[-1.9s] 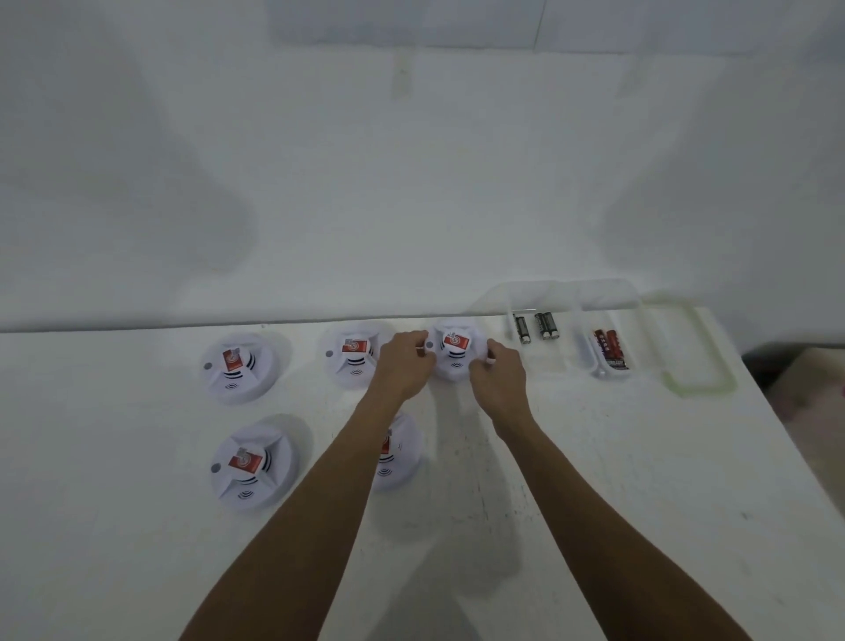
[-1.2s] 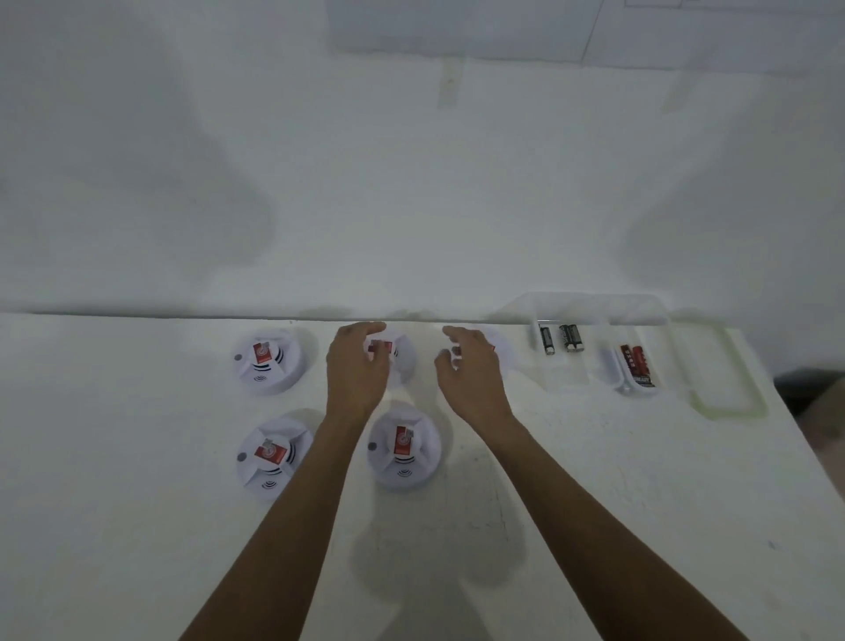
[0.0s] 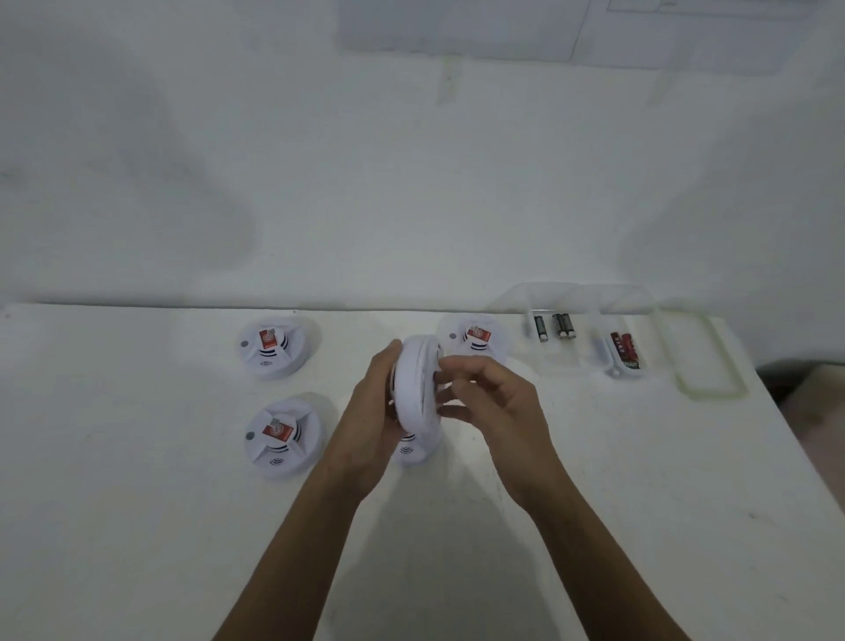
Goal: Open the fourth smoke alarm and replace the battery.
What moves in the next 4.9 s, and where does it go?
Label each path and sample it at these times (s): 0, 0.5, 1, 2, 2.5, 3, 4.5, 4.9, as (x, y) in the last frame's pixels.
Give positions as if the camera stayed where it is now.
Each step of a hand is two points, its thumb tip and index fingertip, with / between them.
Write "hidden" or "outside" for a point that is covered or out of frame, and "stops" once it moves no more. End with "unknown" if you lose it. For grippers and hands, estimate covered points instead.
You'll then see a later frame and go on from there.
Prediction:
white round smoke alarm: (417, 385) (437, 438) (441, 453) (421, 447) (430, 453) (434, 454) (428, 451) (437, 467)
white plastic mounting plate: hidden (454, 436) (460, 450) (511, 477) (522, 489) (541, 509) stops
blue and yellow battery: hidden hidden hidden (416, 424) (423, 428) (430, 432) (489, 414) (490, 414)
blue and yellow battery: hidden hidden hidden (414, 408) (422, 413) (430, 415) (417, 413) (432, 426)
left hand: (408, 340)/(419, 355) (386, 393)/(442, 380) (398, 403)/(451, 411) (399, 403)/(458, 403) (400, 408)/(444, 392) (396, 413)/(448, 398) (382, 414)/(432, 401) (400, 421)/(443, 417)
right hand: (459, 382)/(440, 367) (420, 445)/(471, 392) (427, 445)/(465, 417) (488, 529)/(518, 496) (476, 445)/(486, 447) (435, 430)/(457, 418) (472, 413)/(477, 400) (469, 407)/(452, 414)

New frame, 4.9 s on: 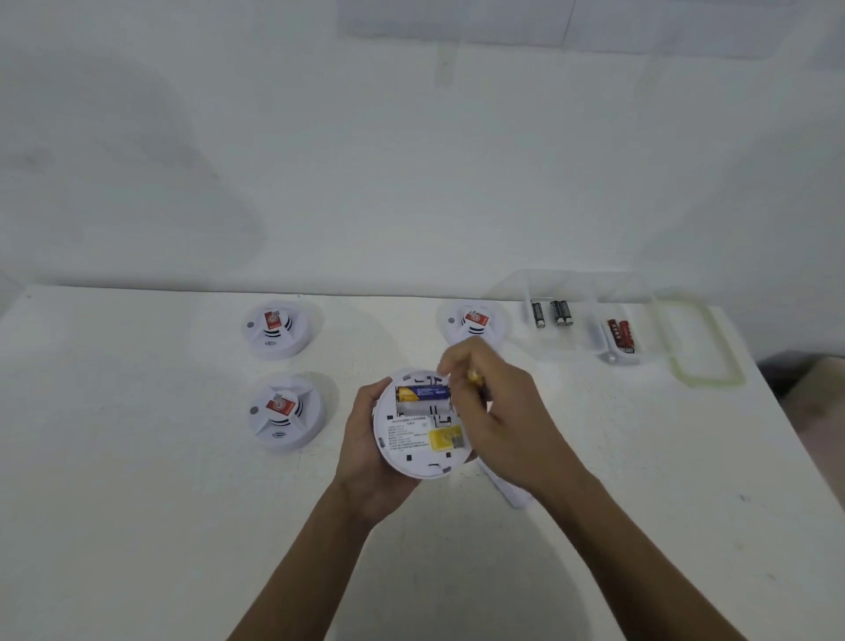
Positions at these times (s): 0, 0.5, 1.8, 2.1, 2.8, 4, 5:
white round smoke alarm: (422, 423) (428, 438) (442, 422) (442, 417) (429, 414) stops
blue and yellow battery: (477, 381) hidden (629, 341) (628, 339) hidden (616, 334) (616, 334)
blue and yellow battery: (422, 393) (422, 407) (628, 346) (628, 345) hidden hidden hidden
black Eveready battery: (558, 312) (558, 312) (558, 312) (558, 312) hidden (544, 307) (531, 326)
black Eveready battery: (566, 312) (566, 312) (566, 312) (566, 312) hidden hidden (551, 354)
left hand: (393, 388)/(433, 384) (401, 394)/(442, 401) (417, 378)/(470, 383) (419, 375)/(472, 379) (409, 375)/(456, 374) stops
right hand: (456, 373)/(440, 379) (428, 413)/(398, 400) (617, 329)/(617, 324) (624, 325)/(620, 325) (565, 316)/(555, 309) (555, 315)/(556, 321) (537, 334)/(525, 320)

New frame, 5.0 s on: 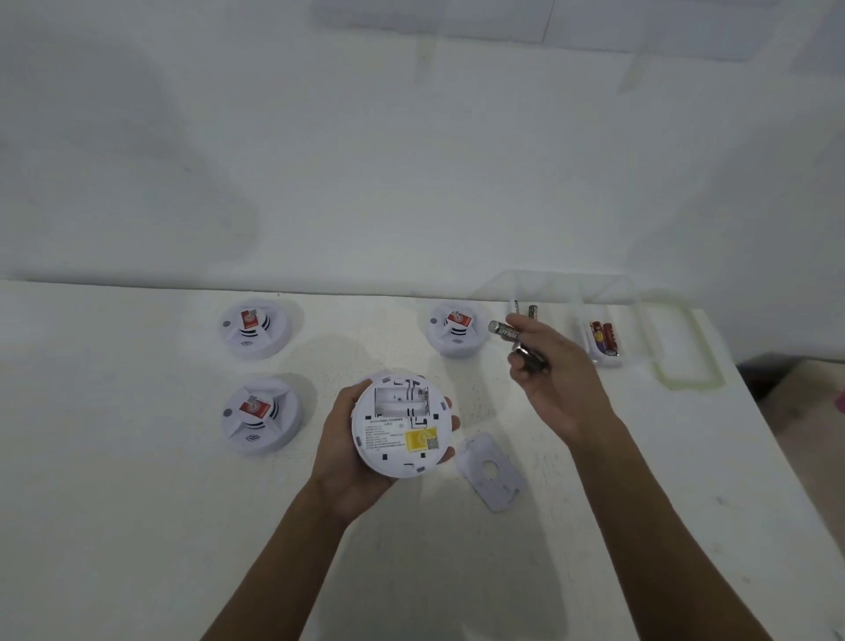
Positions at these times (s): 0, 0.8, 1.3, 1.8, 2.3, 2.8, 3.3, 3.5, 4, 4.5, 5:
white plastic mounting plate: (490, 472) (490, 472) (490, 472) (490, 472) (490, 472) (490, 472) (490, 472) (490, 472) (490, 472) (477, 462) (487, 446)
black Eveready battery: (504, 330) (422, 405) (406, 402) (391, 399) (393, 397) (393, 393) (391, 387) (392, 384) (392, 396) stops
black Eveready battery: (531, 357) hidden hidden hidden (425, 402) (401, 404) (390, 401) (390, 399) (392, 410) stops
left hand: (384, 384)/(435, 383) (374, 418)/(409, 396) unknown
right hand: (517, 337)/(504, 323) (415, 405)/(411, 384) unknown

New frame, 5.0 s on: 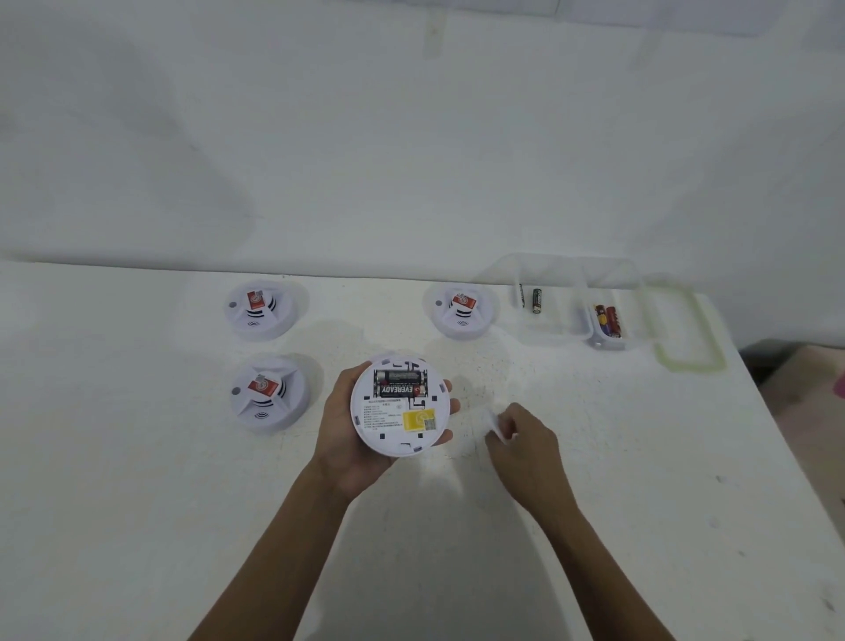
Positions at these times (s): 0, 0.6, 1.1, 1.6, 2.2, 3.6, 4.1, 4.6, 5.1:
white round smoke alarm: (400, 404) (400, 407) (403, 405) (404, 404) (403, 398) (429, 393) stops
white plastic mounting plate: (494, 422) (448, 398) (411, 402) (411, 401) (412, 396) hidden hidden hidden hidden
left hand: (378, 367)/(430, 369) (375, 371)/(416, 361) (371, 371)/(410, 364) (367, 374)/(409, 367) (366, 365)/(417, 359) (389, 384)/(399, 354) (389, 385)/(398, 356) (387, 387)/(395, 358) (391, 395)/(400, 358)
right hand: (492, 427)/(506, 441) (408, 414)/(445, 382) (378, 409)/(415, 374) (377, 415)/(413, 385) (385, 408)/(412, 373) (462, 395)/(450, 367) stops

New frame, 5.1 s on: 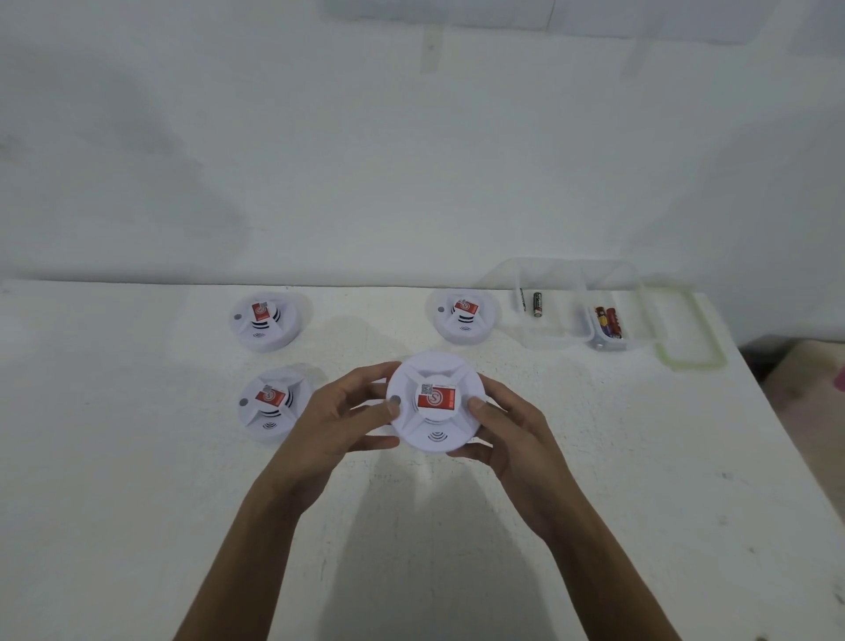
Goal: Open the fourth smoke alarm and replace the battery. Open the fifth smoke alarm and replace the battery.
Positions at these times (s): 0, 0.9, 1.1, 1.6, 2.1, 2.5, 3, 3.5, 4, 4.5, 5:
white round smoke alarm: (436, 402) (434, 402) (434, 402) (434, 402) (434, 403) (434, 403) (413, 382) (380, 320) (370, 312) stops
left hand: (400, 401)/(407, 364) (399, 402)/(406, 366) (398, 403)/(405, 366) (401, 402)/(404, 366) (400, 404)/(405, 368) (406, 404)/(403, 367) (383, 384)/(376, 352) (352, 314)/(350, 303) (341, 310)/(342, 312) (303, 290)/(302, 275) (254, 304)/(239, 302)
right hand: (469, 400)/(455, 376) (467, 404)/(453, 378) (465, 405)/(452, 377) (464, 408)/(452, 378) (463, 407)/(454, 377) (463, 406)/(452, 377) (442, 384)/(448, 368) (410, 326)/(404, 308) (398, 323)/(392, 331) (352, 288)/(352, 270) (301, 323)/(302, 315)

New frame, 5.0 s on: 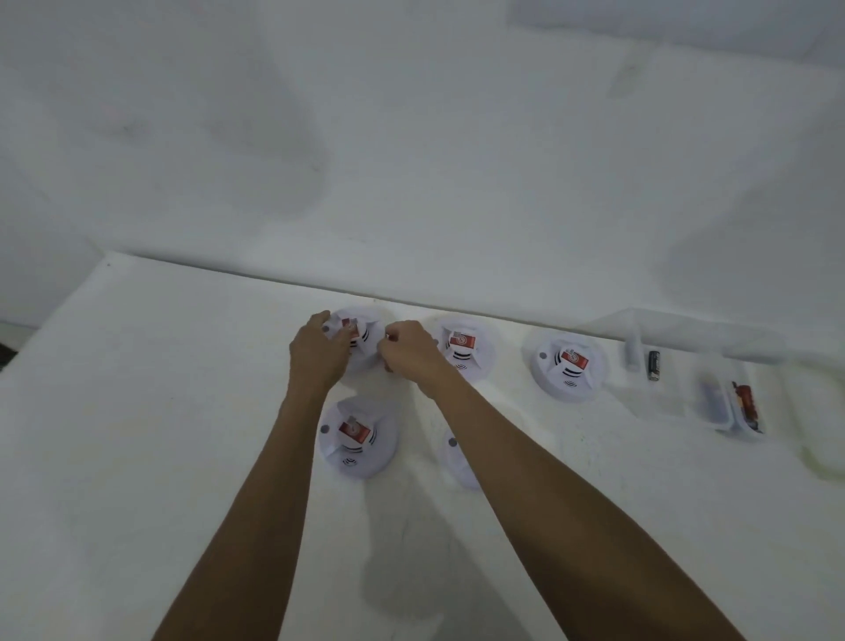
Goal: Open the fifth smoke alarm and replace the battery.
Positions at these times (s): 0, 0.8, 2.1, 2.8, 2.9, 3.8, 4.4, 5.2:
white round smoke alarm: (354, 337) (479, 415) (520, 484) (518, 483) (519, 486) (502, 482) (497, 477) (512, 491)
white plastic mounting plate: hidden hidden (561, 510) (555, 507) (554, 509) (598, 511) (601, 520) hidden
left hand: (346, 324)/(328, 316) (493, 374)/(514, 378) (504, 445)/(588, 491) (501, 443)/(585, 473) (505, 447)/(584, 474) (486, 453)/(541, 456) (505, 449)/(556, 455) (514, 478)/(548, 458)
right hand: (392, 352)/(398, 348) (526, 424)/(507, 398) (521, 534)/(586, 468) (518, 522)/(584, 473) (516, 524)/(582, 477) (591, 499)/(606, 515) (587, 536)/(598, 547) (570, 508)/(573, 494)

